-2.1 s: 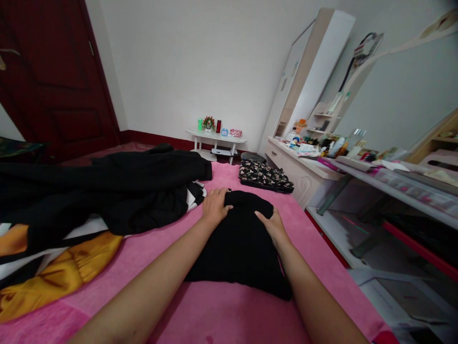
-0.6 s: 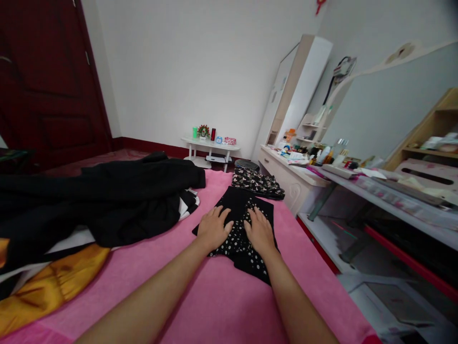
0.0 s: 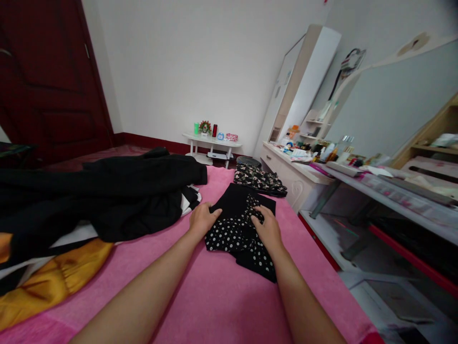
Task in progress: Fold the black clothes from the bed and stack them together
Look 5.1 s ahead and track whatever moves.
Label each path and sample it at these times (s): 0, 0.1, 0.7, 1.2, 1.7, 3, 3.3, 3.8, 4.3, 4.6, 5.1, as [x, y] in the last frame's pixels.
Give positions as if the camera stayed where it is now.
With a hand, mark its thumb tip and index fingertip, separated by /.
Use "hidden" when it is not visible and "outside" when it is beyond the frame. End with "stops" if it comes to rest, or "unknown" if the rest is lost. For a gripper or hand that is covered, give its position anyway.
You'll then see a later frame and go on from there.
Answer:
black garment with white dots: [240, 229] [241, 229] [248, 230] [238, 231] [235, 221] [244, 227] stops
left hand: [220, 209]/[213, 208] [216, 208]/[209, 206] [232, 217]/[229, 209] [288, 311]/[292, 262] [272, 259]/[281, 256] unknown
right hand: [255, 215]/[255, 208] [259, 214]/[263, 208] [265, 217]/[267, 205] [242, 251]/[237, 211] [247, 231]/[240, 215] [241, 237]/[239, 216] [241, 238]/[240, 216] [241, 236]/[239, 216] stops

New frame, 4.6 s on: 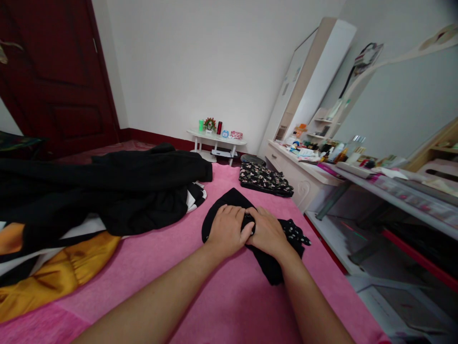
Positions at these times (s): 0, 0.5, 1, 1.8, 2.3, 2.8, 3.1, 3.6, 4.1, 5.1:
black garment with white dots: [250, 225] [250, 224] [250, 225] [250, 224] [250, 225] [249, 225] [250, 225] [249, 225] [270, 174] [267, 172]
left hand: [253, 223]/[249, 213] [253, 224]/[249, 213] [253, 223]/[248, 213] [253, 223]/[248, 213] [253, 224]/[248, 213] [253, 224]/[248, 213] [253, 224]/[249, 214] [213, 194]/[216, 195] [214, 209]/[219, 208] [215, 207]/[218, 208]
right hand: [248, 233]/[245, 215] [247, 233]/[246, 215] [247, 233]/[246, 215] [248, 232]/[246, 215] [246, 232]/[245, 215] [247, 232]/[245, 215] [247, 232]/[245, 215] [250, 232]/[249, 216] [271, 174]/[269, 167] [281, 177]/[275, 172]

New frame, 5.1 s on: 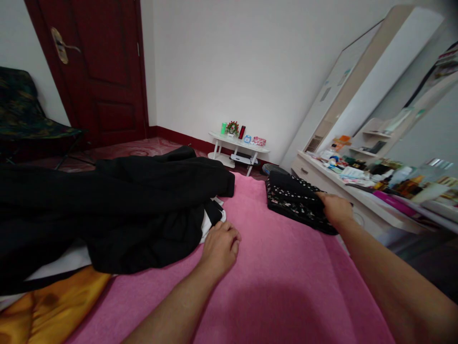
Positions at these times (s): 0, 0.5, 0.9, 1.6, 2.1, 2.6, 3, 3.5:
black long-sleeved top with gold neckline: [125, 207] [125, 207] [125, 207] [125, 207] [138, 202] [167, 281] [188, 287] [196, 317]
left hand: [236, 241]/[240, 241] [235, 241]/[240, 243] [235, 242]/[240, 242] [211, 291]/[225, 269] [155, 197]/[157, 197] outside outside [116, 266]/[126, 206]
right hand: [324, 207]/[313, 197] [276, 200]/[279, 185] [264, 229]/[270, 218] [264, 265]/[271, 247] [266, 267]/[272, 249] [339, 272]/[306, 249] [320, 264]/[297, 255] [288, 270]/[282, 258]

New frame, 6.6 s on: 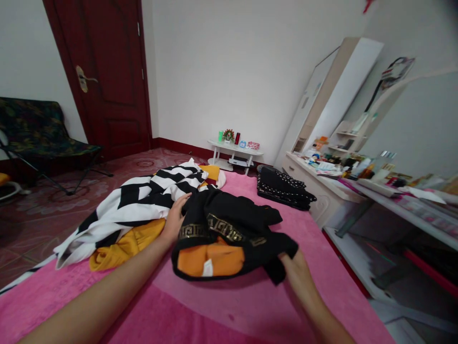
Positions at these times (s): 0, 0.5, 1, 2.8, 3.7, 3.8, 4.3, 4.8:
black long-sleeved top with gold neckline: [229, 232] [245, 233] [257, 234] [243, 264] [239, 243] [242, 244] [253, 242] [246, 254]

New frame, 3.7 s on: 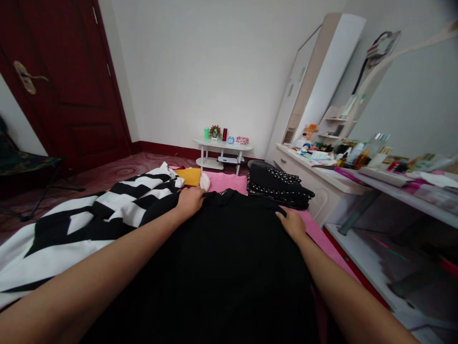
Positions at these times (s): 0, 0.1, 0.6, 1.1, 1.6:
black long-sleeved top with gold neckline: [229, 268] [232, 269] [246, 262] [238, 283] [238, 302]
left hand: [205, 197]/[205, 196] [204, 189]/[205, 189] [205, 186]/[205, 181] [229, 235]/[227, 219] [215, 260]/[218, 239]
right hand: [278, 211]/[279, 208] [287, 209]/[288, 209] [300, 220]/[299, 210] [277, 248]/[274, 233] outside

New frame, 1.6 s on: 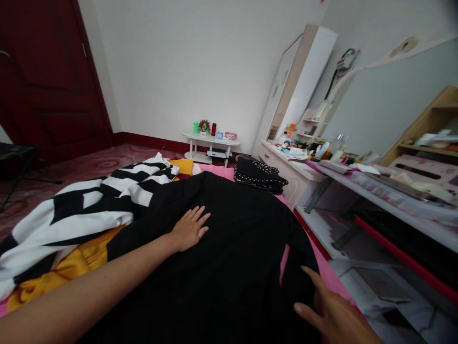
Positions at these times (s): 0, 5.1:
black long-sleeved top with gold neckline: [225, 256] [225, 304]
left hand: [208, 228]/[210, 215] [155, 297]/[164, 277]
right hand: [302, 301]/[304, 269] [327, 312]/[320, 298]

